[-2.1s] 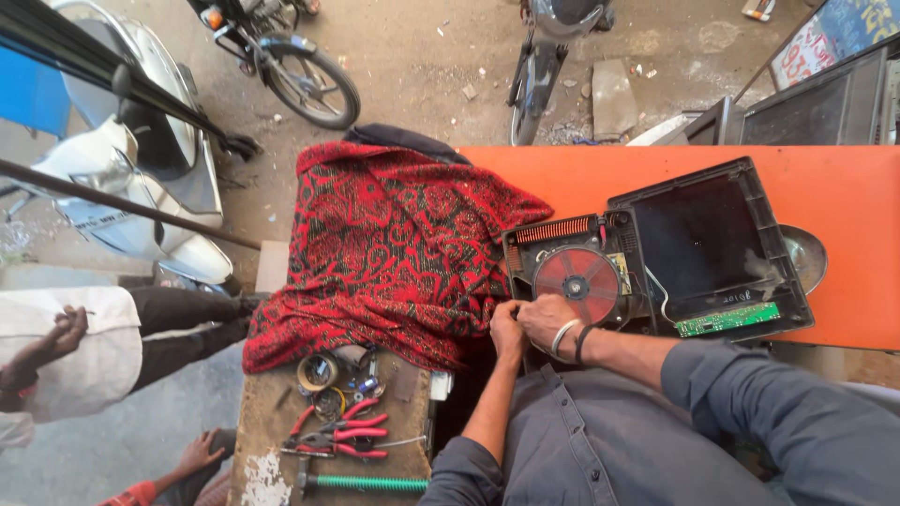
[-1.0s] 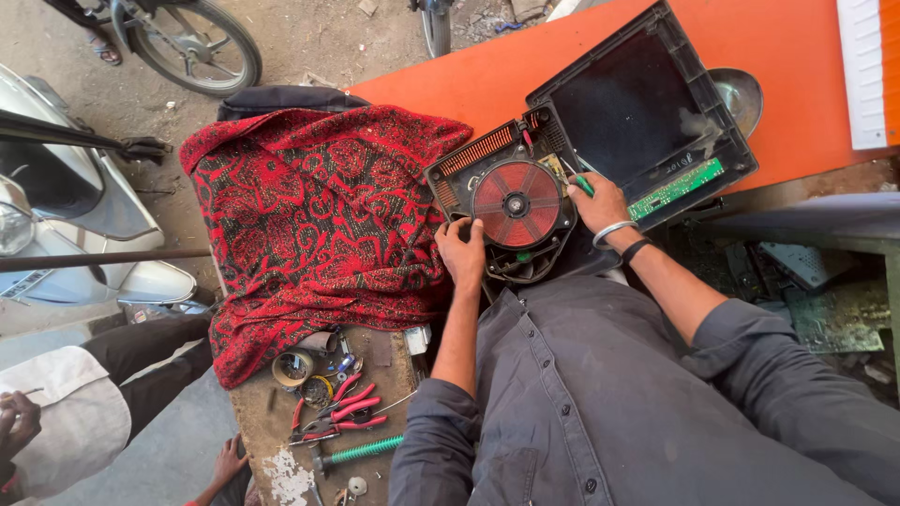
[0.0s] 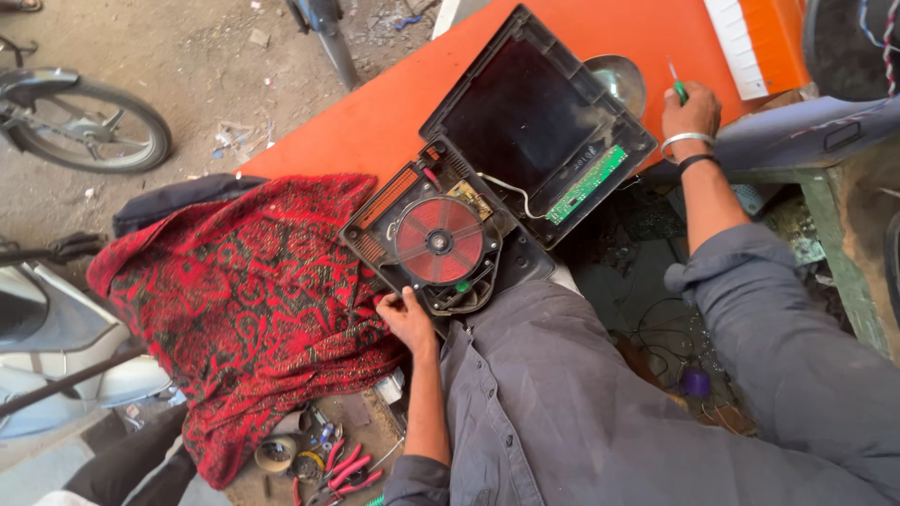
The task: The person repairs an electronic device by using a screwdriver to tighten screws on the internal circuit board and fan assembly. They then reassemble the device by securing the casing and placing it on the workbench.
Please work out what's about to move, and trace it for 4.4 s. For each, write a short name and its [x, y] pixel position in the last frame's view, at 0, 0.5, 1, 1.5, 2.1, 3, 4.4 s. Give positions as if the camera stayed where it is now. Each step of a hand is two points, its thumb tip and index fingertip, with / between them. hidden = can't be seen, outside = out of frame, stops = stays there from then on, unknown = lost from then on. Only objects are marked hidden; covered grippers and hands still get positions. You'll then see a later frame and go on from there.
green-handled screwdriver: [678, 87] [637, 105] stops
black glass cooktop cover: [537, 124] [539, 133] [559, 127] [436, 211] [387, 173] [513, 338] [505, 259]
black induction cooktop base: [439, 236] [440, 240] [446, 239] [439, 212] stops
left hand: [405, 286]/[395, 291] [398, 277]/[390, 283] [403, 274]/[391, 276] [407, 213]/[417, 205] [372, 260]/[359, 230] [386, 399]/[407, 366] [437, 328]/[448, 297]
right hand: [668, 90]/[678, 98] [633, 124]/[656, 123] [669, 130]/[674, 133] [450, 297]/[450, 284] [562, 143]/[551, 140] [503, 158]/[486, 160] [498, 188]/[505, 186]

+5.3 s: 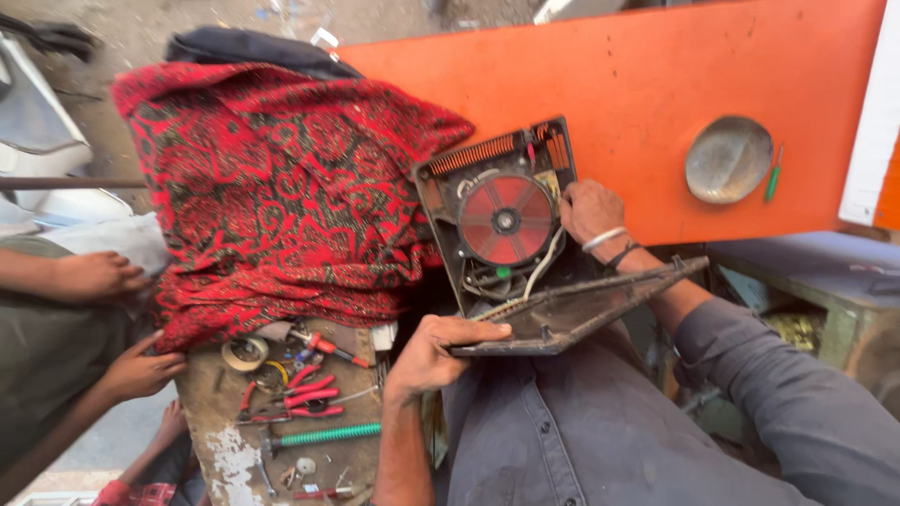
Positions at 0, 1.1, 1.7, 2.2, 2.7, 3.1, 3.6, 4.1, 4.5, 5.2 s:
black glass cooktop cover: [574, 309] [531, 287] [486, 233] [488, 232] [522, 209] [554, 190] [547, 181] [546, 172] [535, 159] [519, 164]
left hand: [468, 356]/[503, 330] [458, 349]/[462, 333] [438, 266]/[396, 260] [440, 253]/[399, 254] [476, 223]/[429, 222] [500, 206]/[461, 191] [479, 193]/[464, 187] [479, 180]/[465, 176] [515, 286]/[510, 282] [480, 235]/[464, 232]
right hand: [562, 204]/[566, 204] [563, 221]/[557, 218] [546, 208]/[542, 187] [543, 226]/[546, 204] [583, 208]/[587, 188] [614, 191]/[618, 165] [613, 175]/[615, 151] [613, 158]/[611, 138] [602, 150]/[607, 134] [578, 182]/[580, 169]

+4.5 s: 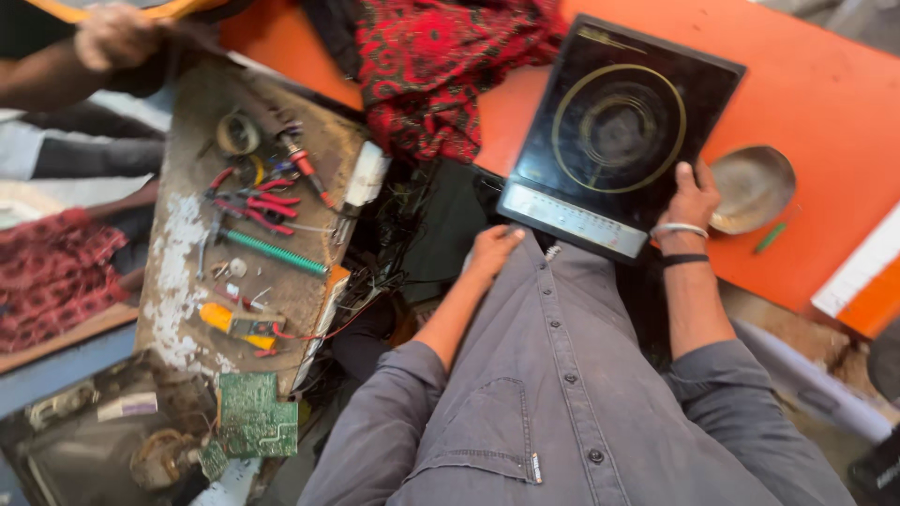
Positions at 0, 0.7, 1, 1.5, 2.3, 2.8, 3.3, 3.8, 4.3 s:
black glass cooktop cover: [619, 135] [608, 124] [622, 133] [653, 90] [606, 93] [620, 79] hidden hidden hidden
black induction cooktop base: hidden hidden hidden [632, 118] [599, 110] [601, 73] [678, 143] [653, 136] [638, 141]
left hand: [524, 233]/[520, 229] [528, 166]/[512, 158] [548, 164]/[521, 154] [594, 131]/[568, 113] [560, 120]/[541, 108] [596, 145]/[575, 108] [635, 202]/[614, 169] [591, 151]/[551, 140] [588, 157]/[560, 135]
right hand: [682, 163]/[695, 153] [647, 173]/[652, 167] [669, 179]/[655, 214] [689, 145]/[649, 148] [658, 127]/[636, 140] [632, 104]/[605, 113] [719, 165]/[701, 155] [700, 180]/[715, 164] [674, 180]/[692, 168]

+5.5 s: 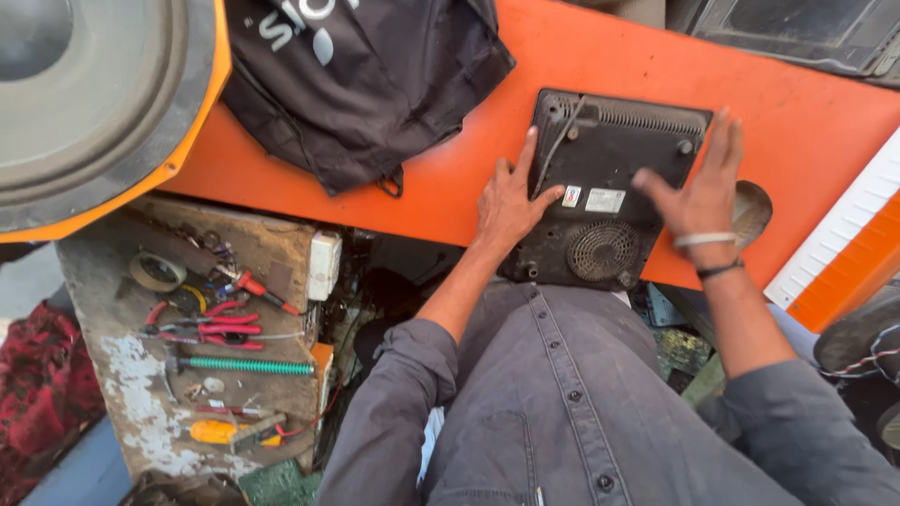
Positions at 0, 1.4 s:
black induction cooktop base: [607, 190] [578, 172]
left hand: [563, 192]/[528, 128] [482, 260]/[487, 253]
right hand: [642, 178]/[727, 115] [631, 127]/[673, 76]

